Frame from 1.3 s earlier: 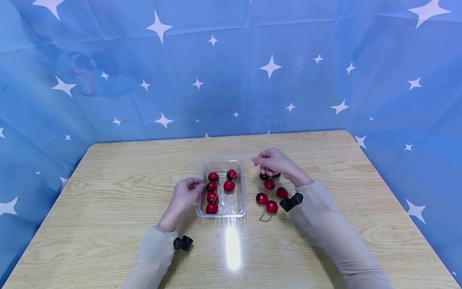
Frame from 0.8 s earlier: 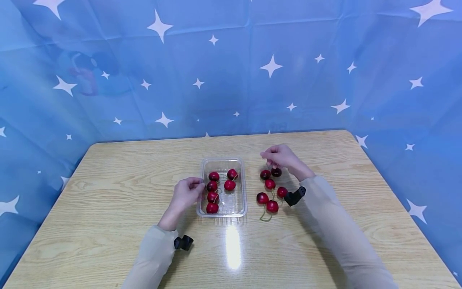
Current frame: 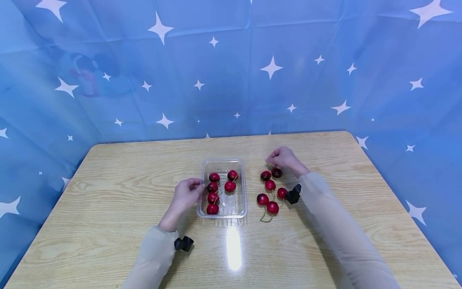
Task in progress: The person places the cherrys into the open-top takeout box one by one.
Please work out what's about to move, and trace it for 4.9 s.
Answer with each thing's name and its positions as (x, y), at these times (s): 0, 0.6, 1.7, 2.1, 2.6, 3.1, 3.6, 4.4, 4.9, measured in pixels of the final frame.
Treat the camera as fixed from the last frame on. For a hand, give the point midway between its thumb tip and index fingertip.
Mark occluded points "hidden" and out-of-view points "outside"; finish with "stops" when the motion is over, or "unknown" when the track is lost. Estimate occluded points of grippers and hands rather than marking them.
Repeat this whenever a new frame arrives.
pair of red cherries with joined stems: (271, 174) (271, 175) (263, 169) (261, 170) (261, 172) (262, 169) (259, 170) (246, 178) (234, 187)
right hand: (273, 162) (277, 167) (286, 166) (285, 169) (286, 170) (286, 168) (284, 167) (269, 172) (256, 180)

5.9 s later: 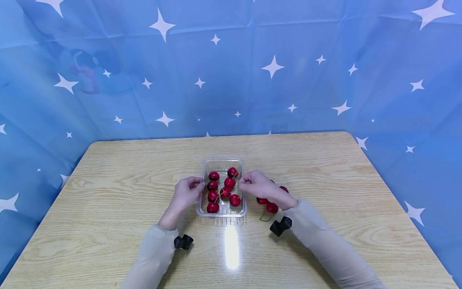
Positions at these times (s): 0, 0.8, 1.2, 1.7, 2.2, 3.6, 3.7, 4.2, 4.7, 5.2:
right hand: (248, 190) (247, 184) (253, 179) (262, 175) (272, 179) (284, 199) (285, 200) (287, 206) (289, 190) (294, 180)

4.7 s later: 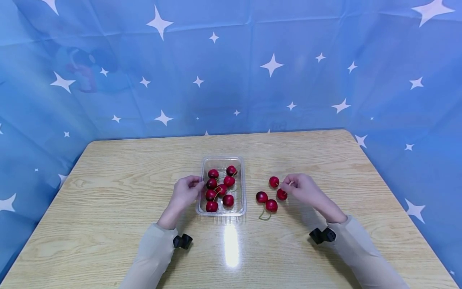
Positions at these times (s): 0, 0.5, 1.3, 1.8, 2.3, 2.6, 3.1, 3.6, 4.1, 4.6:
pair of red cherries with joined stems: (278, 188) (274, 183) (265, 179) (254, 179) (244, 180) (239, 181) (233, 186) (231, 187) stops
right hand: (288, 189) (293, 179) (284, 174) (273, 173) (264, 174) (258, 175) (251, 180) (249, 182) (247, 184) (249, 181)

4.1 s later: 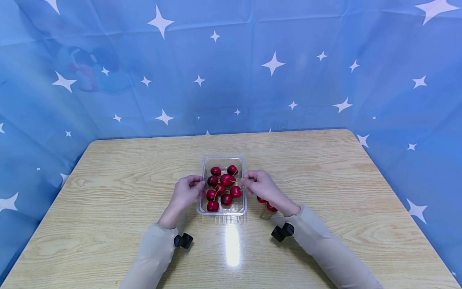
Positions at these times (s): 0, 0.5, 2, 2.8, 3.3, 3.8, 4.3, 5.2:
right hand: (248, 184) (250, 181) (264, 187) (268, 202) (269, 217) (271, 221) (273, 219) unknown

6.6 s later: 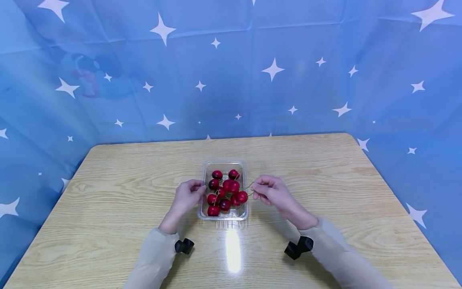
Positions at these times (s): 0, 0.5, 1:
pair of red cherries with joined stems: (238, 192) (232, 197) (230, 200)
right hand: (258, 189) (251, 194) (248, 197)

